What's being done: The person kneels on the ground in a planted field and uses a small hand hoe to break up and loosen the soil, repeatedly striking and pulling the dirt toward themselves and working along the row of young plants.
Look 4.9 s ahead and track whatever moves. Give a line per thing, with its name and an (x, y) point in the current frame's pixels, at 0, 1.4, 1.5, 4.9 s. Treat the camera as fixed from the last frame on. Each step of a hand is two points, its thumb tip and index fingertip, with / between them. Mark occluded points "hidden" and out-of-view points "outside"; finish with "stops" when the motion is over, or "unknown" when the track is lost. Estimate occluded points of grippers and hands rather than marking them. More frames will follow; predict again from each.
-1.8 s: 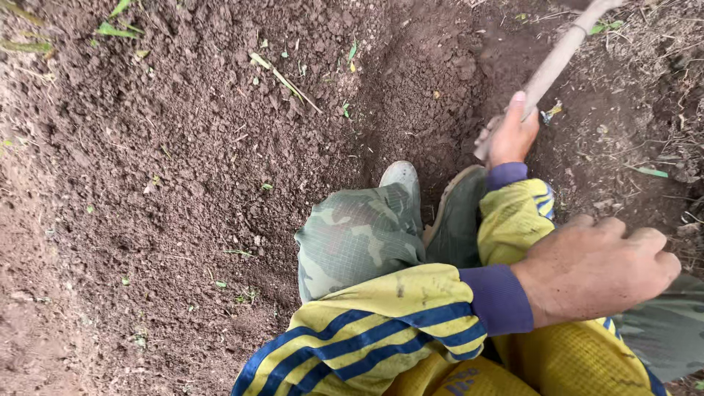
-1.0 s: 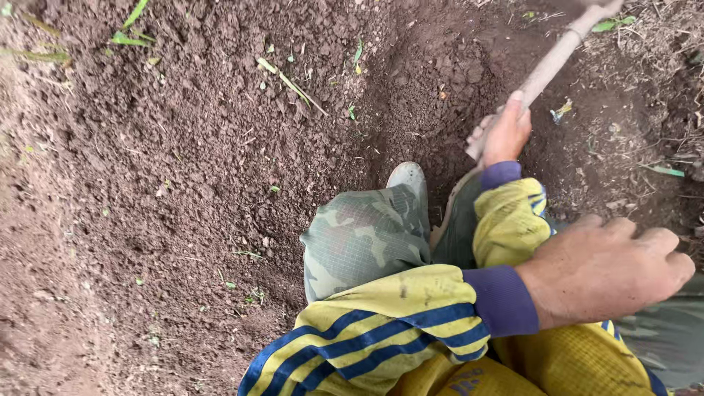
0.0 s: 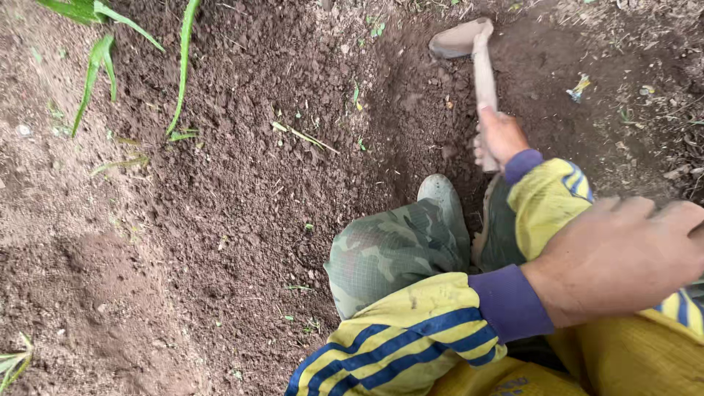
small hand hoe with wooden handle: (484, 79) (494, 89) (462, 102) (510, 41)
left hand: (675, 256)/(665, 253) (669, 265)/(658, 258) (664, 264)/(660, 255) (577, 166)/(565, 109)
right hand: (481, 106)/(476, 126) (483, 124)/(478, 143) (470, 128)/(468, 146) (504, 132)/(535, 125)

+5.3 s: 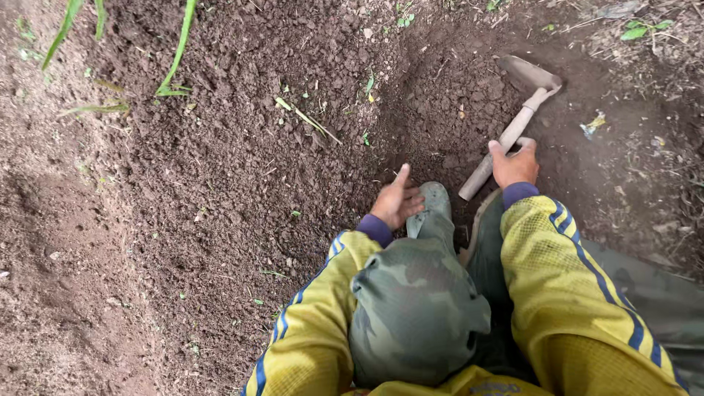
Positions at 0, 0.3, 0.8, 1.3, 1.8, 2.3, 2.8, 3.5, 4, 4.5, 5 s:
small hand hoe with wooden handle: (521, 121) (520, 125) (472, 174) (417, 3) (524, 146) (495, 117) (537, 158) (494, 197) (411, 44) (472, 135) (471, 169)
left hand: (406, 160)/(415, 178) (406, 143)/(421, 174) (415, 133)/(439, 147) (267, 39)/(311, 28) (344, 91)/(348, 87) (399, 155)/(425, 180) (419, 154)/(452, 190) (437, 141)/(460, 149) outside (408, 156)/(436, 182) (406, 146)/(442, 177)
right hand: (492, 134)/(518, 137) (498, 127)/(508, 129) (450, 187)/(461, 182) (401, 30)/(426, 15) (502, 143)/(507, 149) (470, 130)/(469, 140) (505, 169)/(508, 180) (481, 208)/(485, 221) outside (462, 142)/(463, 150) (456, 181)/(463, 189)

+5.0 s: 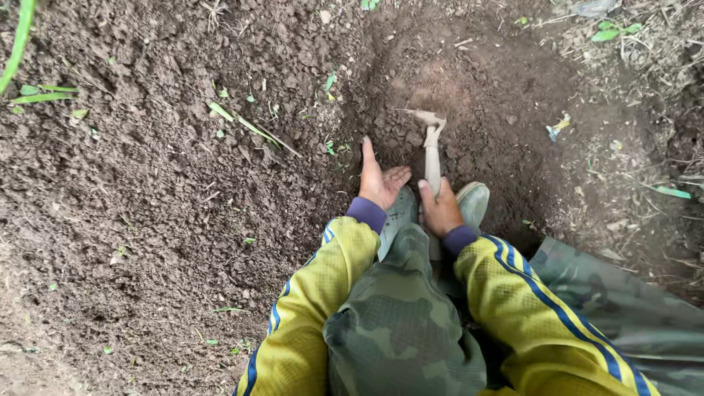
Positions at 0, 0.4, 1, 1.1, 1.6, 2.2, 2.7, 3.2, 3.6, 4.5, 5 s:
small hand hoe with wooden handle: (432, 163) (430, 187) outside outside (486, 114) (421, 131) (415, 148) (414, 149) (454, 139) (443, 137) (419, 150)
left hand: (362, 135)/(398, 165) (370, 128)/(392, 131) outside outside (353, 210)/(349, 207) (369, 207)/(369, 204) (345, 219)/(344, 214) (439, 328)/(441, 299) (500, 353)/(507, 320) (497, 334)/(502, 302) (501, 342)/(503, 310)
right hand: (418, 176)/(425, 183) (422, 202)/(427, 205) outside outside (467, 119)/(466, 128) (413, 146)/(414, 149) (404, 153)/(410, 153) (404, 159)/(416, 161) (437, 151)/(446, 157) (431, 143)/(435, 148) (413, 162)/(416, 166)

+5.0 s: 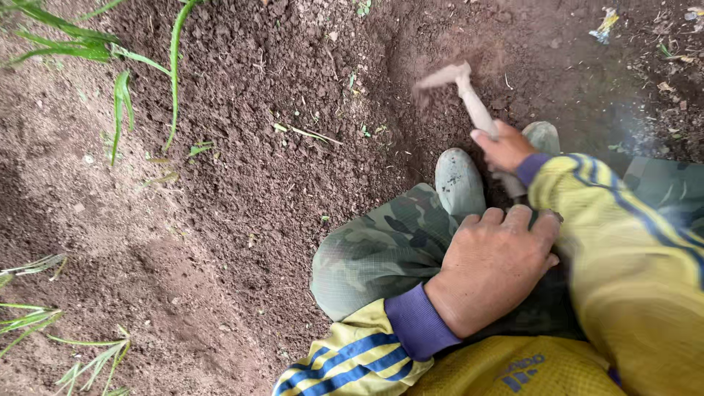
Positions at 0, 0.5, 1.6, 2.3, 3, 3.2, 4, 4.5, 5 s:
small hand hoe with wooden handle: (476, 112) (479, 126) (530, 107) (492, 88) (544, 175) (519, 120) (514, 110) (551, 81) (534, 147)
left hand: (553, 267)/(544, 231) (561, 270)/(553, 233) (341, 172)/(337, 140) (374, 229)/(389, 217) (349, 248)/(368, 237) (345, 249)/(365, 239) (425, 179)/(440, 179) (460, 123)/(509, 154) (453, 110)/(488, 101)
right hand: (472, 125)/(480, 129) (477, 145)/(487, 151) (503, 118)/(515, 127) (496, 123)/(513, 109) (558, 164)/(553, 155) (540, 112)/(540, 104) (541, 120)/(550, 109) (554, 89)/(531, 113) (543, 156)/(533, 178)

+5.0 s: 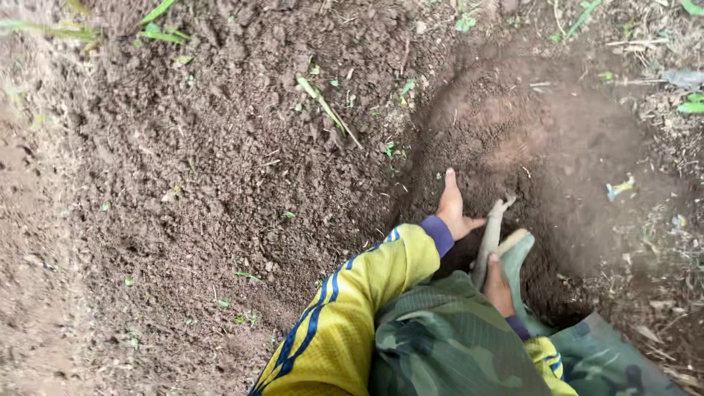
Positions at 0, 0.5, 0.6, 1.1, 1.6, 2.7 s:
small hand hoe with wooden handle: (491, 236) outside outside (555, 169) (461, 227) (591, 102)
left hand: (450, 167)/(475, 175) outside outside (424, 197)/(434, 217) (413, 170)/(427, 191) (389, 181)/(409, 184)
right hand: (497, 250)/(473, 259) outside outside (551, 178)/(531, 183) (458, 239)/(453, 240) (579, 125)/(558, 125)

